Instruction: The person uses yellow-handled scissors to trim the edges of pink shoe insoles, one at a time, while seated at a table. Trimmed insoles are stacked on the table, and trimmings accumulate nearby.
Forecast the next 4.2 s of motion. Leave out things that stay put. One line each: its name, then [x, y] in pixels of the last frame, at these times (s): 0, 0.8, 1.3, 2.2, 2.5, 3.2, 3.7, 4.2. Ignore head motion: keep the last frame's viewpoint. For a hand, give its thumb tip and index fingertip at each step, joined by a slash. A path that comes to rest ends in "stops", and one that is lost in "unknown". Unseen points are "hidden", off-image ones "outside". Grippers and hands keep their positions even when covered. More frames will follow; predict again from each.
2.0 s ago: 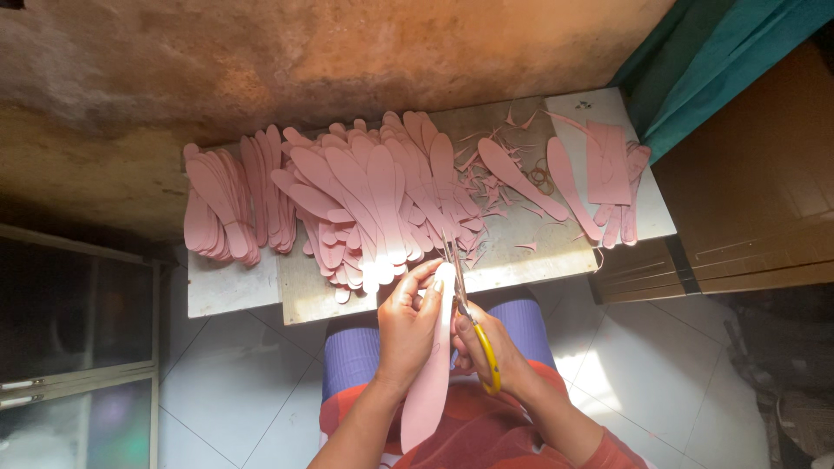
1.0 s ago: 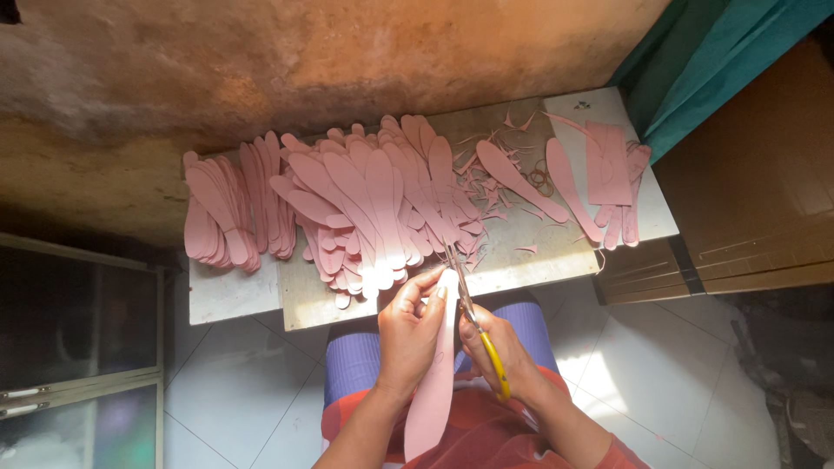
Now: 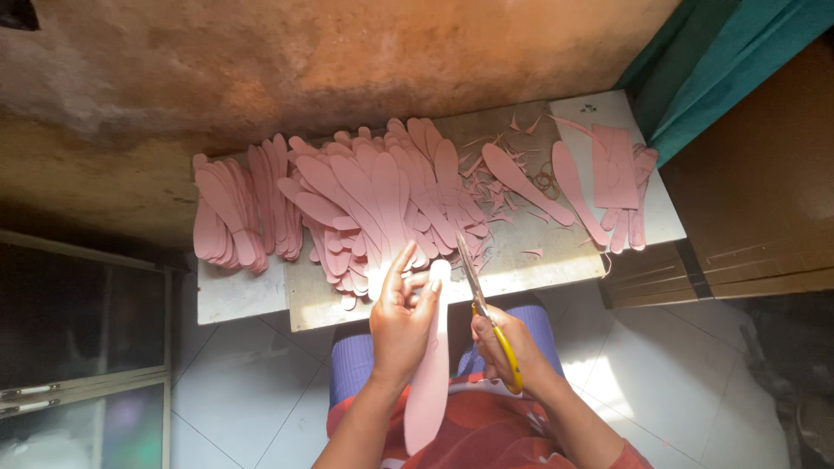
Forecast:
yellow-handled scissors: [483, 311] [476, 321] [527, 293] [534, 230] [502, 284] [481, 303] [566, 206] [579, 229]
pink shoe insole: [431, 358] [415, 348] [416, 258] [484, 270] [386, 243] [419, 248] [391, 197] [391, 197]
left hand: [437, 286]/[416, 247] [414, 273]/[409, 253] [334, 264]/[323, 259] [485, 353]/[488, 342] [441, 303]/[444, 306] [439, 306]/[443, 307] [386, 263]/[353, 236] [454, 307]/[452, 290]
right hand: [476, 315]/[478, 338] [466, 338]/[461, 335] [515, 296]/[501, 297] [496, 248]/[510, 239] [486, 288]/[483, 290] [458, 320]/[469, 307] [555, 210]/[569, 189] [532, 238]/[559, 235]

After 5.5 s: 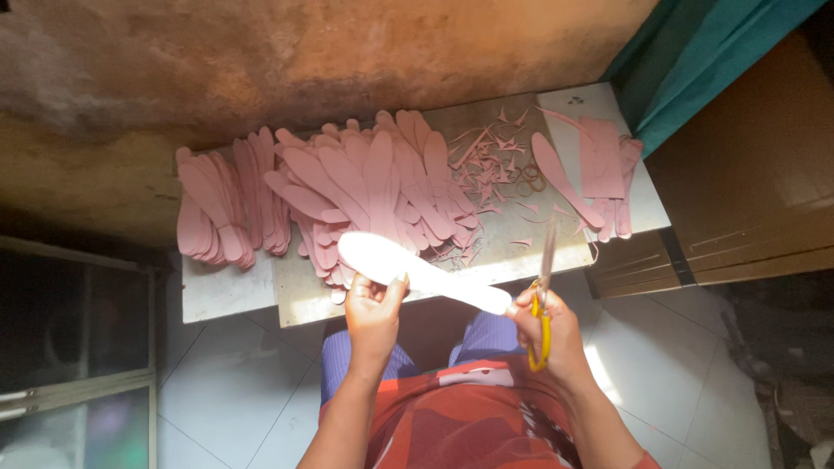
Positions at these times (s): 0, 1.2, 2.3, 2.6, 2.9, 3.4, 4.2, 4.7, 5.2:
yellow-handled scissors: [542, 289] [469, 301] [466, 302] [467, 305] [468, 306] [472, 307] [480, 307] [471, 313] [467, 316]
pink shoe insole: [424, 274] [451, 319] [477, 353] [479, 358] [479, 357] [479, 361] [474, 361] [421, 350] [425, 362]
left hand: [402, 276]/[398, 268] [419, 253]/[414, 235] [445, 284]/[428, 260] [447, 289]/[430, 264] [447, 288]/[428, 262] [442, 281]/[435, 265] [444, 275]/[442, 262] [445, 275]/[442, 275] [444, 282]/[444, 283]
right hand: [508, 312]/[518, 305] [452, 331]/[445, 312] [463, 349]/[443, 322] [463, 348]/[445, 323] [464, 346]/[446, 322] [461, 335]/[450, 315] [464, 321]/[460, 318] [462, 320]/[450, 318] [458, 324]/[444, 323]

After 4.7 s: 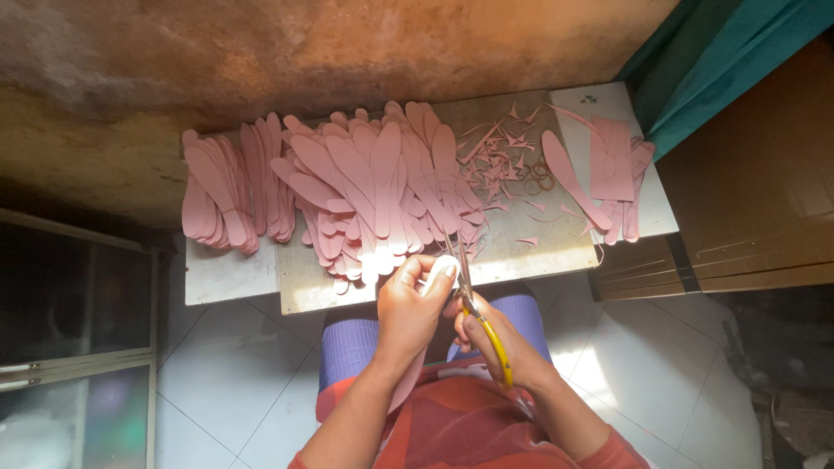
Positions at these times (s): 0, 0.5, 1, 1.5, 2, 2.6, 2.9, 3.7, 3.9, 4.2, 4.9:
yellow-handled scissors: [472, 310] [468, 313] [468, 316] [465, 315] [467, 315] [471, 317] [470, 317] [475, 324] [477, 325] [477, 325] [493, 292]
pink shoe insole: [420, 345] [424, 357] [423, 358] [427, 357] [426, 357] [416, 357] [415, 356] [390, 351] [385, 351] [384, 351] [410, 258]
left hand: [448, 270]/[445, 271] [446, 278]/[447, 279] [444, 277]/[444, 280] [445, 280]/[444, 282] [444, 278]/[442, 280] [449, 283]/[448, 285] [449, 285]/[448, 284] [449, 295]/[450, 296] [452, 298]/[450, 301] [452, 299]/[451, 304] [466, 293]/[454, 303]
right hand: [463, 316]/[450, 314] [459, 320]/[444, 319] [458, 323]/[451, 329] [461, 323]/[446, 324] [461, 324]/[454, 328] [468, 325]/[450, 312] [468, 324]/[459, 334] [469, 333]/[467, 339] [469, 336]/[463, 336] [471, 336]/[475, 344] [499, 302]/[474, 317]

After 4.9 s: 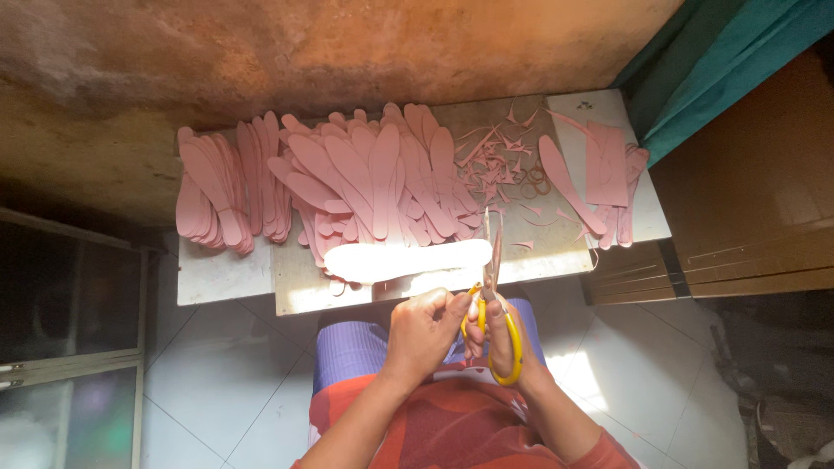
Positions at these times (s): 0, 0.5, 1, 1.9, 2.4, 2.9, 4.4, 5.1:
yellow-handled scissors: [491, 294] [479, 303] [479, 304] [478, 307] [476, 306] [477, 311] [599, 213] [536, 273]
pink shoe insole: [408, 259] [368, 276] [370, 279] [362, 265] [362, 256] [366, 248] [350, 203] [350, 203]
pink shoe insole: [566, 186] [566, 186] [566, 186] [566, 186] [566, 186] [566, 186] [566, 186] [457, 233]
left hand: [464, 296]/[453, 305] [452, 270]/[463, 297] [450, 274]/[462, 297] [448, 273]/[455, 280] [447, 277]/[454, 280] [446, 279]/[448, 275] [358, 248]/[338, 224] [465, 280]/[457, 259]
right hand: [498, 305]/[471, 320] [477, 310]/[453, 306] [480, 313]/[454, 314] [476, 315]/[458, 318] [473, 316]/[461, 322] [476, 318]/[466, 331] [583, 206]/[609, 200] [497, 290]/[518, 285]

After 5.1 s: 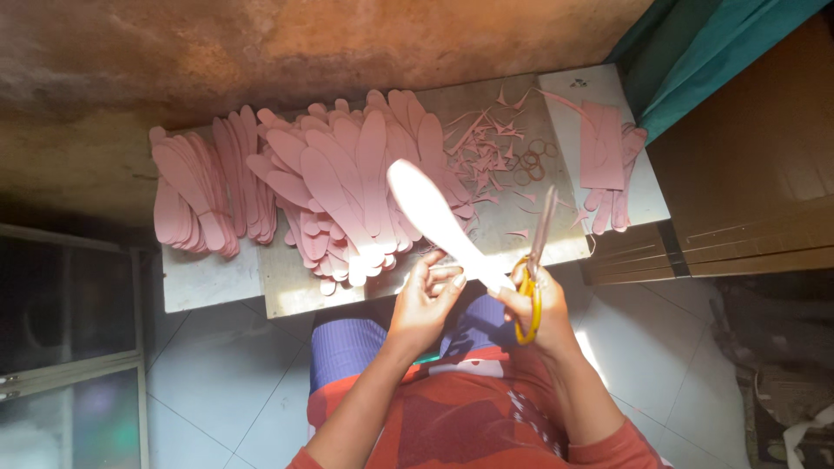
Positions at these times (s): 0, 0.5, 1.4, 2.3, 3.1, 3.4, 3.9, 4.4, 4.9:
yellow-handled scissors: [532, 267] [513, 279] [503, 258] [454, 295] [456, 299] [458, 301] [462, 300] [489, 264] [491, 262]
pink shoe insole: [447, 231] [378, 257] [410, 341] [415, 357] [413, 360] [413, 360] [393, 361] [408, 373] [370, 326]
left hand: [458, 277]/[450, 254] [406, 272]/[411, 262] [425, 273]/[423, 264] [425, 268]/[425, 257] [427, 270]/[431, 259] [428, 269]/[432, 258] [431, 272]/[433, 262] [445, 297]/[447, 274] [442, 284]/[445, 256]
right hand: [492, 286]/[513, 279] [488, 298]/[486, 295] [483, 276]/[477, 270] [445, 302]/[446, 313] [445, 303]/[443, 311] [448, 305]/[452, 318] [452, 305]/[460, 323] [468, 277]/[472, 291] [466, 272]/[464, 286]

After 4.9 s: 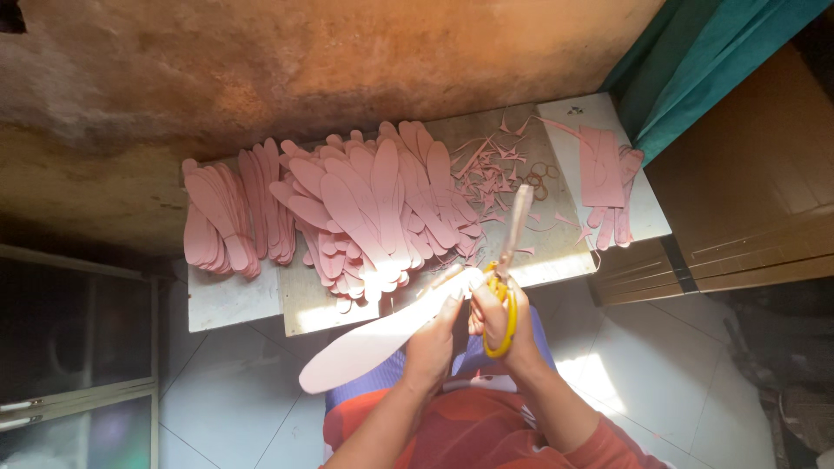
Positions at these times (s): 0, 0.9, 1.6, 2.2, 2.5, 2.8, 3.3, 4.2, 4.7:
yellow-handled scissors: [502, 274] [473, 314] [474, 317] [476, 320] [475, 319] [479, 320] [480, 325] [485, 325] [487, 329]
pink shoe insole: [390, 334] [365, 335] [371, 342] [361, 323] [364, 331] [366, 331] [364, 326] [362, 315] [358, 292]
left hand: [456, 295]/[458, 270] [431, 291]/[435, 269] [438, 291]/[441, 271] [437, 287]/[436, 269] [447, 291]/[440, 280] [454, 295]/[448, 282] stops
right hand: [478, 283]/[476, 297] [471, 323]/[455, 327] [469, 322]/[463, 335] [472, 323]/[470, 344] [470, 324]/[459, 330] [474, 322]/[465, 331] [476, 326]/[473, 343] [474, 331]/[473, 338] [477, 334]/[478, 346]

